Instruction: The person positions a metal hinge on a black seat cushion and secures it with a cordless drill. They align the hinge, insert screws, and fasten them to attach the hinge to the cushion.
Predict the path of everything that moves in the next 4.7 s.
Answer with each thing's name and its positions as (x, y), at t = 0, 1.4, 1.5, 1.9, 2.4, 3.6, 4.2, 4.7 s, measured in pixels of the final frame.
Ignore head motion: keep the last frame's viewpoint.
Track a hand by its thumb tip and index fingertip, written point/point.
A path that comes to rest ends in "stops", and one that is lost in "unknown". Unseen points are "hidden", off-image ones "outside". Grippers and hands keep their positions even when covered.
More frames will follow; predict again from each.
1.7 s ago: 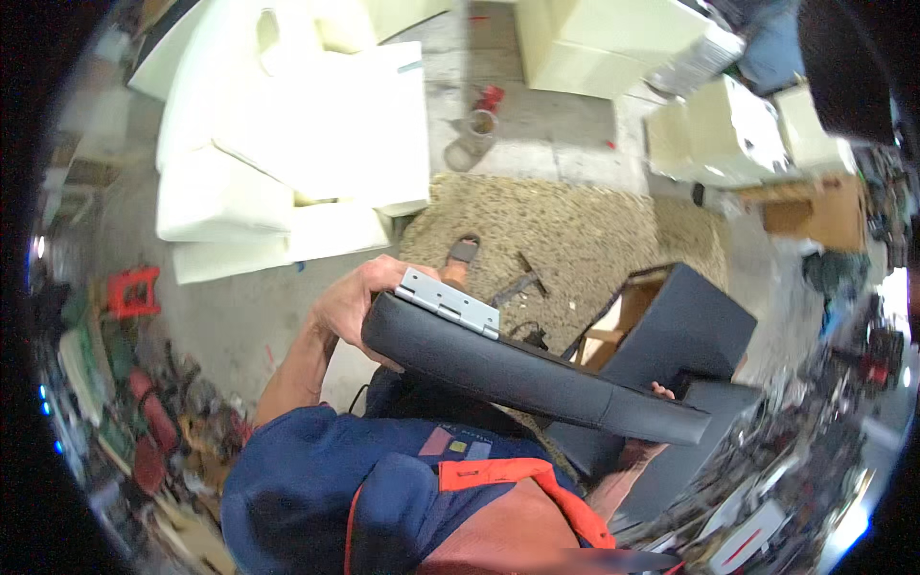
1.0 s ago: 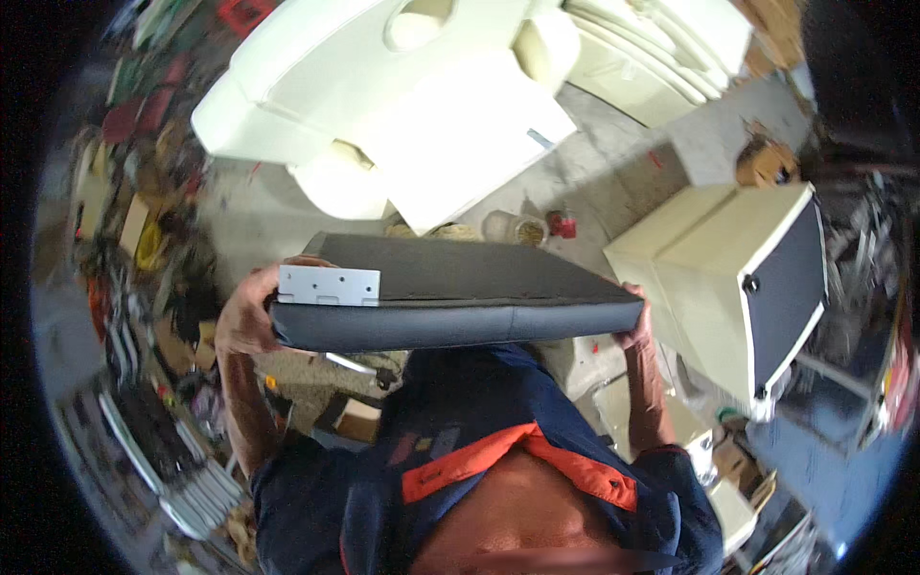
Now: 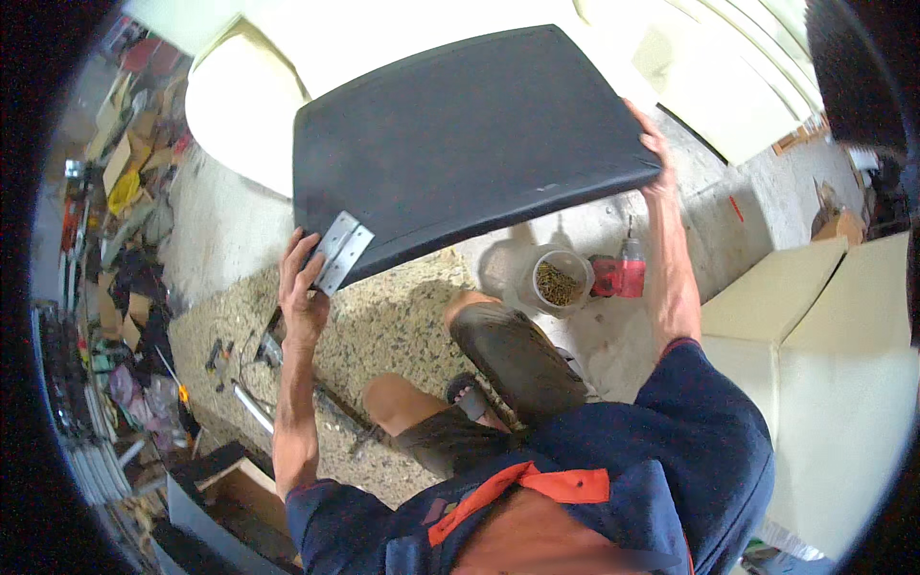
black seat cushion: (467, 141) (431, 164) stops
silver metal hinge: (339, 253) (368, 237) (372, 243) (390, 237) (382, 239) (391, 237) stops
left hand: (329, 271)/(328, 252) (345, 268)/(353, 233) (344, 267)/(355, 232) (373, 286)/(342, 234) (372, 267)/(359, 246) (363, 261)/(356, 248) (369, 265)/(355, 250) (367, 270)/(356, 253)
right hand: (652, 139)/(632, 104) (396, 259)/(379, 237) (401, 258)/(384, 239) (428, 247)/(409, 234) (414, 243)/(404, 234) (422, 222)/(425, 212) (432, 236)/(434, 222) (434, 240)/(444, 223)

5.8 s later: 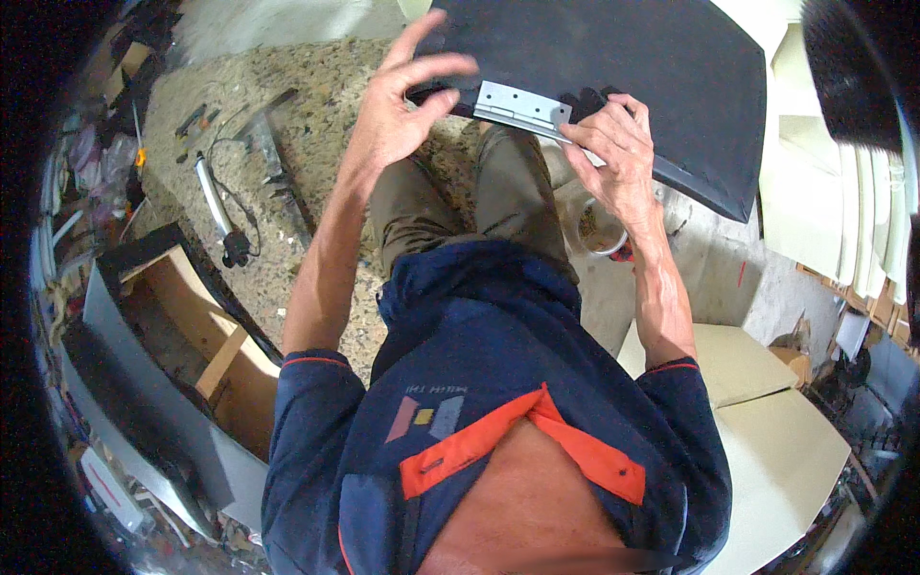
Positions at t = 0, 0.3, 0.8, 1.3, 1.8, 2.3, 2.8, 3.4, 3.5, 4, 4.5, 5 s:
black seat cushion: (604, 72) (604, 72) (604, 72) (604, 72) (604, 72) (604, 72) (604, 72) (604, 72) (582, 66) (641, 73) outside outside
silver metal hinge: (522, 109) (523, 111) (523, 115) (528, 119) (519, 133) (514, 130) (514, 130) (519, 112) (518, 110) (568, 14) outside outside
left hand: (455, 90)/(461, 64) (426, 76)/(461, 94) (482, 84)/(492, 94) (489, 99)/(504, 108) (478, 106)/(473, 109) (472, 100)/(480, 107) (484, 102)/(493, 111) (461, 105)/(486, 101) (461, 106)/(493, 96) outside/(511, 13) outside outside
right hand: (568, 145)/(567, 130) (569, 145)/(567, 128) (573, 148)/(568, 130) (574, 151)/(570, 133) (575, 157)/(581, 129) (569, 170)/(561, 131) (543, 166)/(526, 129) (560, 149)/(540, 122) (557, 142)/(540, 119) (605, 48)/(601, 38) outside unknown

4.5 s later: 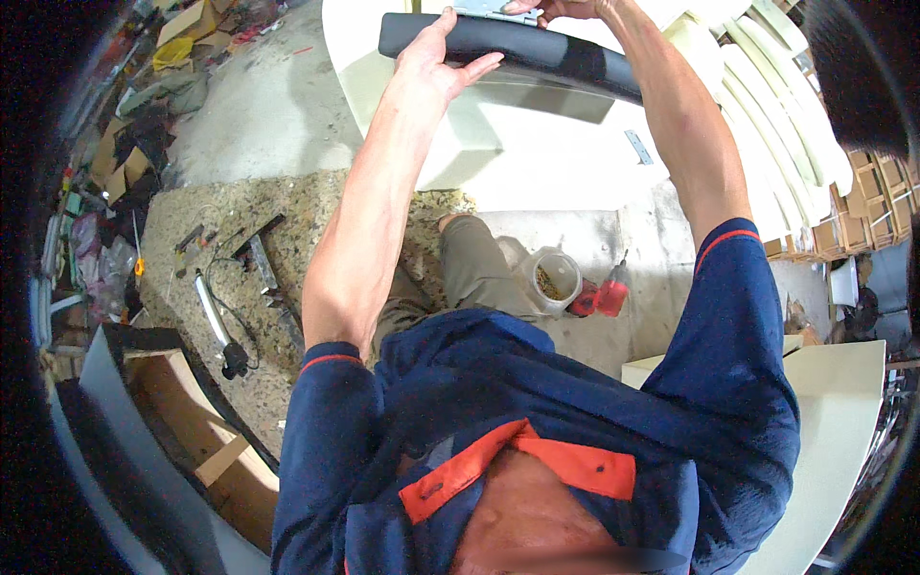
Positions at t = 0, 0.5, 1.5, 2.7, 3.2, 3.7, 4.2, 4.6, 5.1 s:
black seat cushion: (525, 49) (524, 38) (522, 48) (511, 146) (521, 157) stops
silver metal hinge: (496, 9) outside (494, 10) (461, 188) (463, 198) (462, 200) (453, 201) (444, 203) (437, 197)
left hand: (445, 13)/(450, 36) (463, 5)/(453, 22) (473, 17)/(463, 27) (448, 182)/(449, 185) (450, 187)/(448, 188) (443, 184)/(440, 185) (435, 184)/(431, 187) (424, 185)/(421, 184) (418, 179)/(415, 177)
right hand: (507, 9)/(516, 14) outside (506, 15)/(505, 19) (491, 202)/(479, 188) (489, 216)/(473, 188) (558, 291)/(555, 284) (530, 296)/(532, 292) (530, 291)/(534, 289) (558, 269)/(557, 271)

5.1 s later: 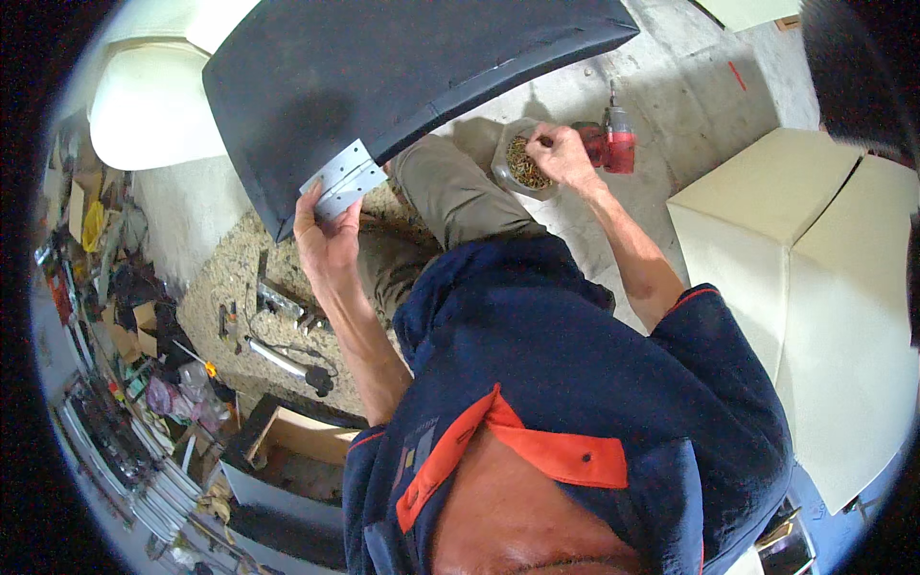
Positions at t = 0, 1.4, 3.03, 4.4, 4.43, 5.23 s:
silver metal hinge: (344, 180) (336, 178) (351, 175) (365, 155) stops
red cordless drill: (614, 144) (614, 144) (611, 143) (495, 143) (491, 143) (484, 134)
small brass screw: (545, 141) (603, 77) hidden (418, 95) (416, 96) (414, 106)
left hand: (308, 186)/(309, 180) (303, 182)/(306, 175) (320, 184)/(322, 175) (339, 160)/(338, 153) stops
right hand: (536, 144)/(537, 144) (606, 67)/(602, 71) (596, 163)/(602, 140) (544, 140)/(535, 120) (542, 137)/(533, 118) (534, 140)/(524, 122)

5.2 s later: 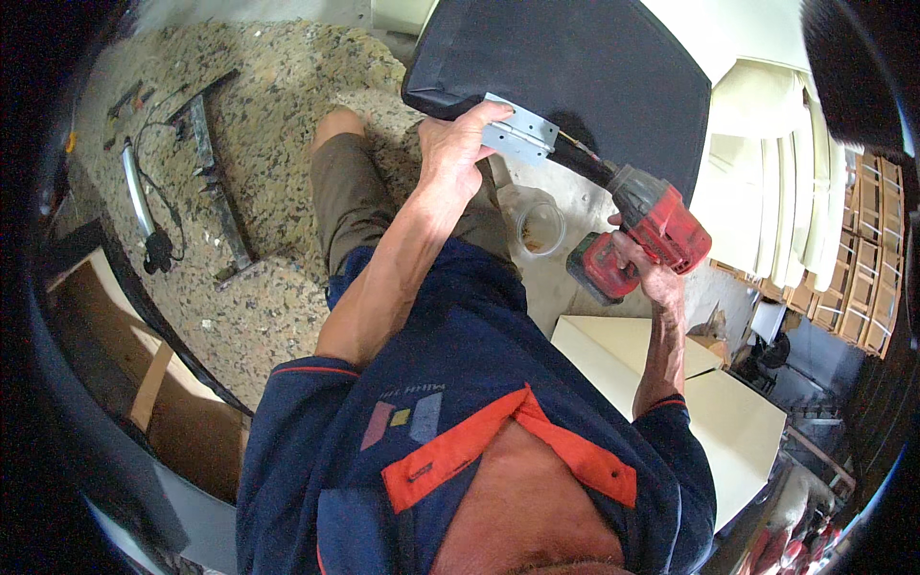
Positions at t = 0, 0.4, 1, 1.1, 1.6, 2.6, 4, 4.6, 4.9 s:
silver metal hinge: (519, 129) (518, 130) (518, 130) (518, 130) (513, 130) (461, 110) (447, 98) (472, 113) (482, 117)
red cordless drill: (650, 227) (650, 225) (652, 219) (652, 220) (645, 280) (589, 284) (578, 287) stops
small brass screw: (569, 139) (567, 140) (568, 141) (569, 141) (579, 190) hidden hidden hidden hidden
left hand: (506, 106)/(493, 99) (506, 106)/(493, 97) (507, 106)/(492, 97) (507, 105)/(492, 97) (492, 103)/(486, 98) (444, 79)/(439, 76) (435, 72)/(429, 68) (451, 86)/(443, 83) (459, 91)/(451, 85)
right hand: (618, 236)/(619, 222) (615, 234)/(615, 220) (621, 233)/(622, 220) (620, 233)/(624, 225) (608, 281)/(613, 269) (558, 266)/(563, 267) (606, 246)/(598, 250) (617, 242)/(612, 247) (618, 244)/(614, 248)

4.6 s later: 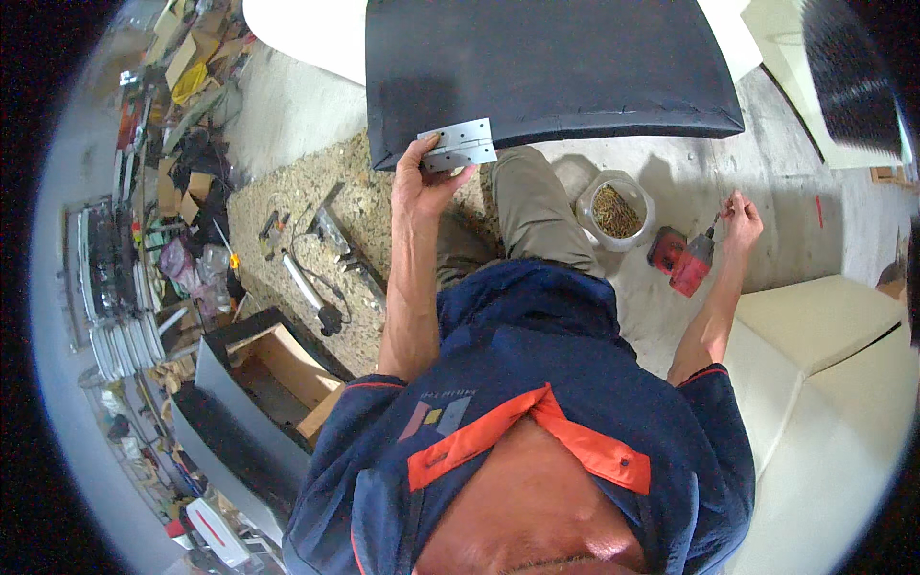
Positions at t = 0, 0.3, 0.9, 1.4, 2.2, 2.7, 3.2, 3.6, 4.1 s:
left hand: (429, 137)/(432, 135) (435, 136)/(436, 134) (456, 126)/(459, 123) (438, 131)/(445, 128) (443, 134)/(448, 132) (437, 129)/(444, 130) (380, 180)/(430, 169) (434, 320)/(431, 324) (483, 342)/(475, 342)
right hand: (736, 192)/(734, 200) (734, 194)/(732, 200) (733, 193)/(732, 201) (663, 203)/(663, 197) (496, 164)/(492, 141) (490, 155)/(478, 130) (494, 188)/(484, 155) (538, 256)/(524, 221) (559, 329)/(557, 243)

